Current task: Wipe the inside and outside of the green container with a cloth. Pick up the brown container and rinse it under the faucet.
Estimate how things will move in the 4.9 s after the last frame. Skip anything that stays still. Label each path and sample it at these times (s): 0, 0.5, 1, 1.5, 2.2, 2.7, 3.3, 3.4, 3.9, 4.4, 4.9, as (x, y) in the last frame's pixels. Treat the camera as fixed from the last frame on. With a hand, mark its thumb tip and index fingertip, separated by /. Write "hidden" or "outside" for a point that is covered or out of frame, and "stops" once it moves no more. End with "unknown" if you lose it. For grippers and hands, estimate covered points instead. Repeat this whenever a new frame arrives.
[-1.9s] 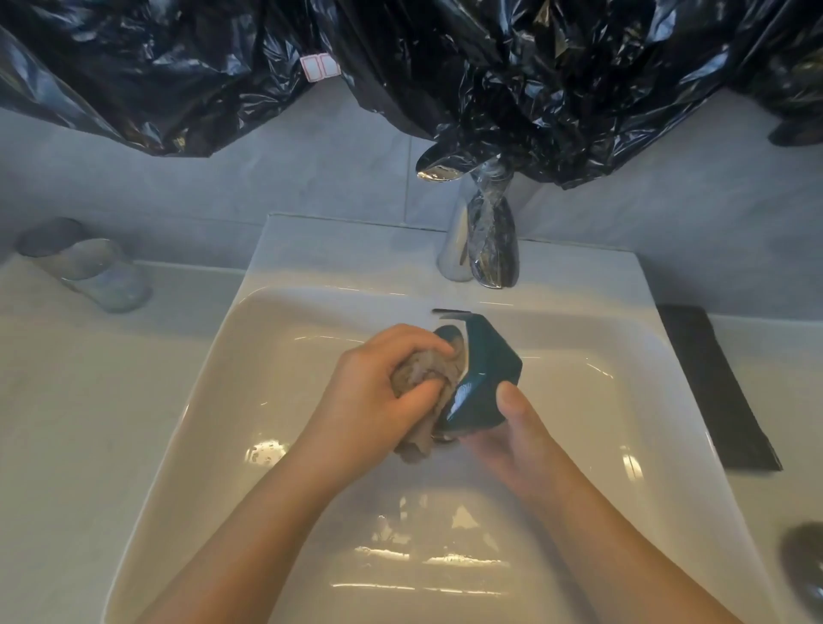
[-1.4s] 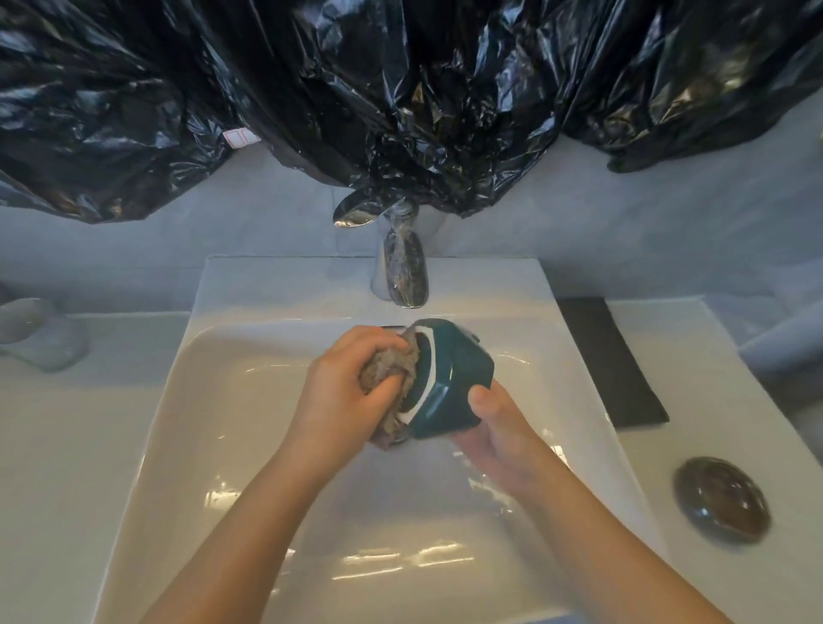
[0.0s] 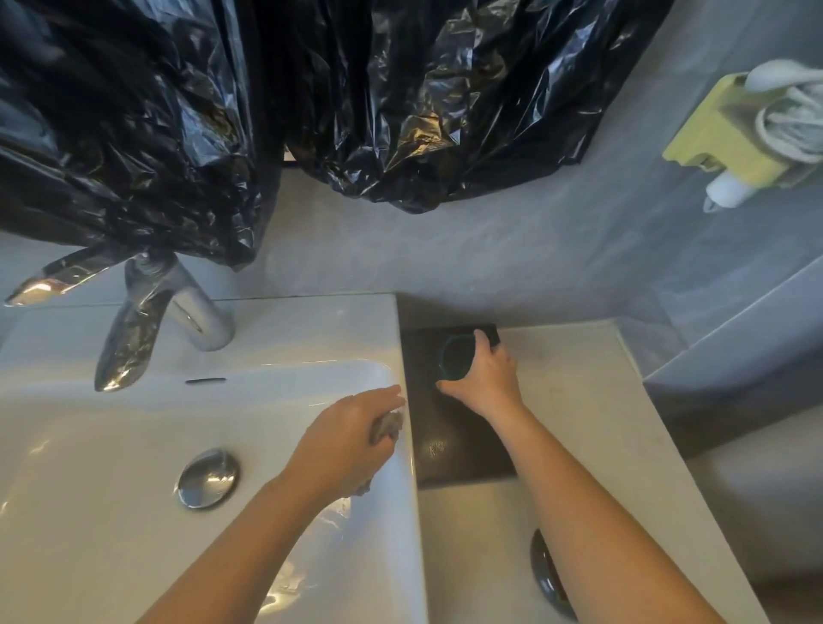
gray-brown cloth: (383, 437) (382, 438) (388, 452) (377, 500) (254, 530) outside outside outside outside stops
round brown container: (550, 573) (550, 573) (550, 573) (564, 559) (456, 532) (99, 576) (60, 579) (65, 576) (106, 542) (130, 507) (164, 433)
left hand: (392, 425)/(409, 390) (393, 426)/(410, 405) (396, 439)/(412, 417) (387, 482)/(401, 454) (267, 511)/(288, 504) outside outside outside (67, 537)/(94, 519) (102, 501)/(127, 489) (7, 291)/(56, 321)
right hand: (437, 381)/(479, 329) (437, 372)/(482, 324) (473, 401)/(511, 352) (520, 600)/(546, 503) (429, 582)/(429, 467) outside/(90, 511) outside/(61, 520) outside/(66, 516) (102, 595)/(123, 471) (129, 512)/(194, 432) (194, 431)/(197, 427)

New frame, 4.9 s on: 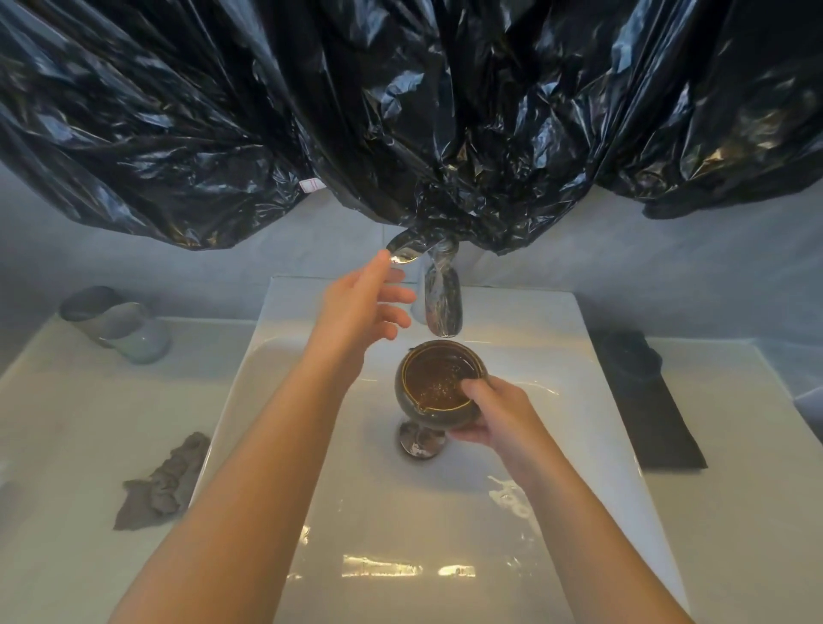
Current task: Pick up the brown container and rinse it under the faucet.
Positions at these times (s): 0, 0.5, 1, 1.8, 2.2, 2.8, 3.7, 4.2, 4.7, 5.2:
round brown container: (440, 383) (445, 375) (449, 381) (439, 395) (441, 404) (429, 394) (438, 388) (436, 393) (453, 398) (432, 407)
chrome faucet lever: (409, 246) (418, 235) stops
left hand: (387, 253)/(405, 280) (410, 234)/(407, 258) (407, 295)/(405, 327) (444, 438)/(443, 432) (446, 445)/(431, 439) (431, 365)/(457, 380) (452, 395)/(458, 392) (430, 382)/(431, 378) (461, 391)/(446, 350) (410, 365)/(435, 370)
right hand: (460, 385)/(450, 384) (462, 379)/(453, 374) (465, 384)/(454, 379) (448, 372)/(439, 380) (454, 368)/(422, 366) (431, 368)/(417, 355) (447, 361)/(421, 359) (463, 364)/(439, 373) (476, 362)/(454, 366) (449, 376)/(443, 401)

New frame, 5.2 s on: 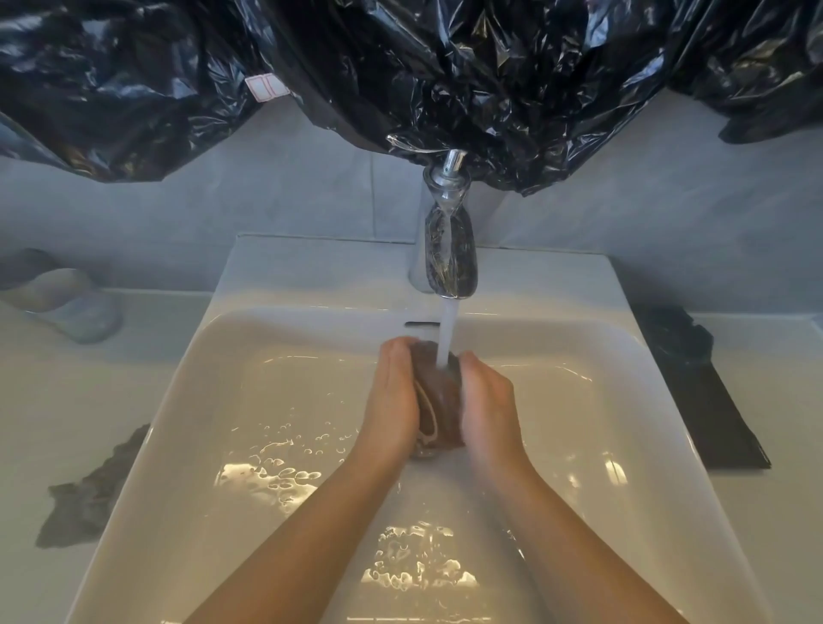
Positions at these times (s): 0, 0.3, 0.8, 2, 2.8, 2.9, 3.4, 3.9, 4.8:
round brown container: (436, 395) (427, 392) (428, 380) (450, 384) (450, 376) (450, 373) (451, 374) (450, 370) (443, 364)
left hand: (407, 339)/(439, 347) (399, 327)/(452, 353) (428, 343)/(445, 338) (462, 434)/(430, 423) (469, 412)/(446, 412) (473, 407)/(451, 410) (479, 405)/(456, 412) (479, 406)/(462, 412) (477, 388)/(464, 400)
right hand: (457, 354)/(451, 386) (437, 351)/(411, 373) (435, 357)/(419, 372) (483, 340)/(428, 346) (479, 340)/(430, 341) (476, 341)/(435, 333) (485, 337)/(435, 347) (478, 342)/(430, 351) (473, 340)/(421, 342)

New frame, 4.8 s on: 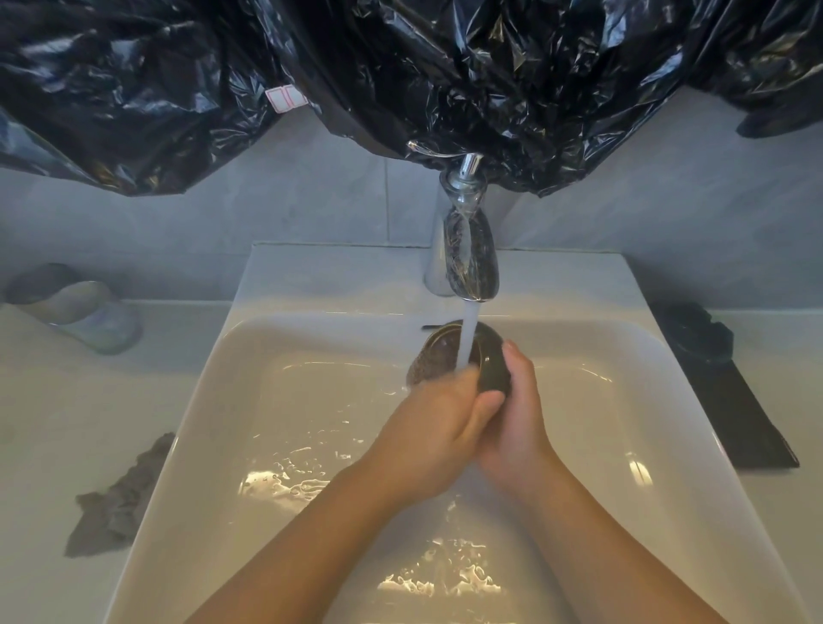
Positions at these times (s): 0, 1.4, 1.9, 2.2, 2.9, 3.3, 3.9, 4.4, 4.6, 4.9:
round brown container: (463, 368) (447, 385) (459, 395) (441, 386) (455, 379) (446, 384) (465, 383) (445, 372) (435, 367) (459, 385)
left hand: (499, 391)/(485, 403) (473, 425)/(459, 423) (447, 377)/(464, 412) (433, 330)/(478, 347) (449, 331)/(486, 338) (444, 337)/(483, 349) (464, 376)/(473, 358) (398, 332)/(437, 339) (406, 322)/(409, 319) (431, 340)/(446, 354)
right hand: (492, 343)/(440, 347) (477, 337)/(428, 355) (447, 341)/(436, 363) (440, 362)/(433, 321) (458, 350)/(440, 324) (452, 348)/(435, 330) (467, 350)/(436, 367) (482, 357)/(439, 351) (481, 349)/(437, 344) (491, 334)/(450, 363)

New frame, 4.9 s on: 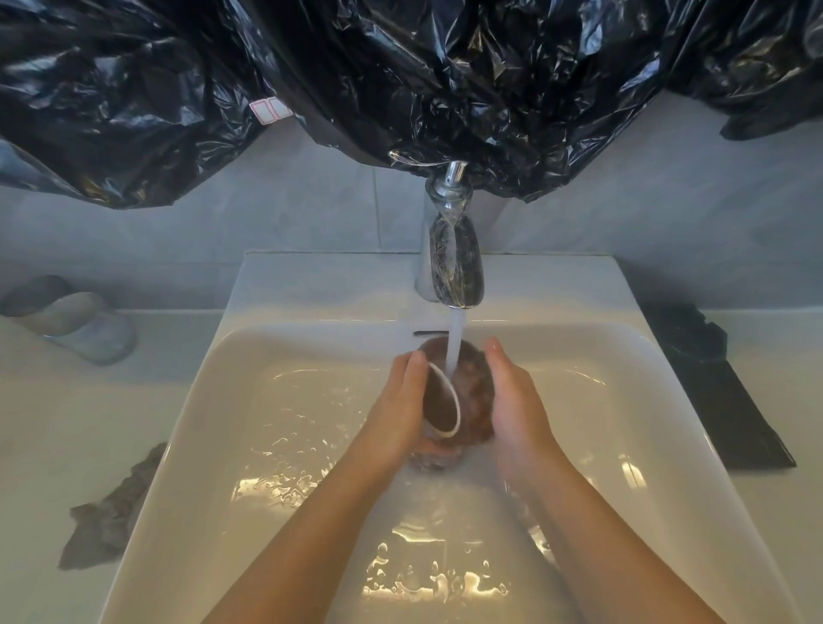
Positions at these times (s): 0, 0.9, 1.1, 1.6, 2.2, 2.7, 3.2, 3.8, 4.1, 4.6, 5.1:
round brown container: (450, 391) (439, 404) (440, 411) (447, 388) (435, 413) (433, 399) (462, 401) (446, 379) (444, 379) (451, 384) (452, 382)
left hand: (421, 346)/(438, 359) (404, 344)/(434, 377) (437, 367)/(423, 410) (457, 402)/(430, 423) (400, 376)/(386, 394) (391, 379)/(401, 371) (447, 448)/(461, 442) (473, 426)/(461, 429) (479, 414)/(466, 417) (485, 423)/(471, 428) (492, 408)/(471, 416)
right hand: (482, 339)/(440, 368) (470, 342)/(453, 363) (456, 345)/(433, 368) (453, 342)/(430, 353) (441, 390)/(430, 363) (443, 396)/(439, 356) (467, 361)/(464, 351) (470, 356)/(449, 342) (466, 362)/(451, 345) (479, 361)/(454, 347) (477, 358)/(442, 343)

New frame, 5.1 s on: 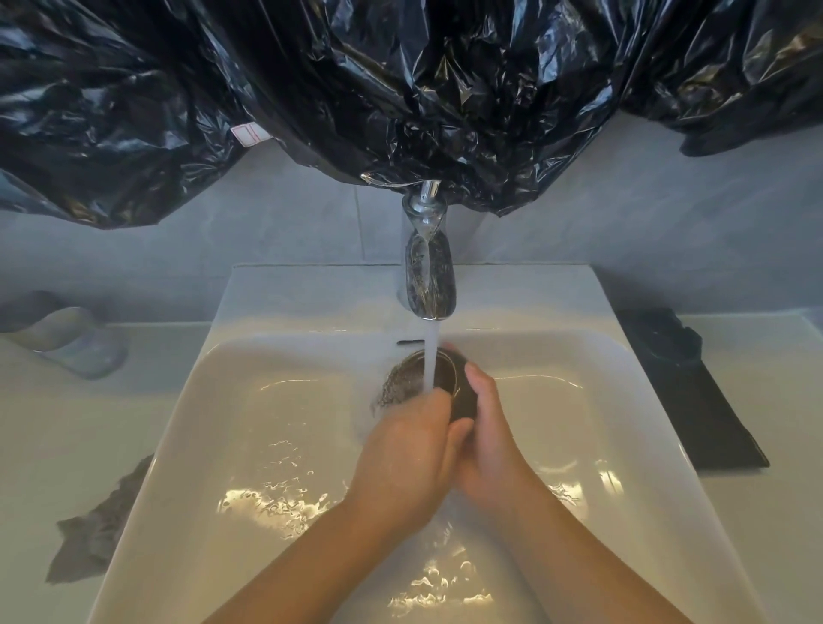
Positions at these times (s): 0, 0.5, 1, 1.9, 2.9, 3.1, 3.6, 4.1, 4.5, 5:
round brown container: (432, 390) (441, 397) (426, 394) (433, 395) (433, 403) (421, 405) (440, 418) (422, 425) (422, 412) (438, 410)
left hand: (468, 414)/(450, 423) (466, 436)/(439, 442) (465, 413)/(443, 425) (459, 437)/(430, 440) (429, 445)/(409, 449) (391, 401)/(393, 353) (398, 407)/(409, 383) (394, 400)/(405, 377) (401, 413)/(410, 384) (408, 394)/(426, 370)
right hand: (457, 366)/(423, 351) (474, 358)/(417, 372) (461, 363)/(404, 377) (469, 357)/(412, 368) (458, 361)/(404, 371) (431, 378)/(403, 375) (453, 392)/(444, 381) (437, 389)/(432, 391) (439, 391)/(429, 377) (454, 372)/(450, 367)

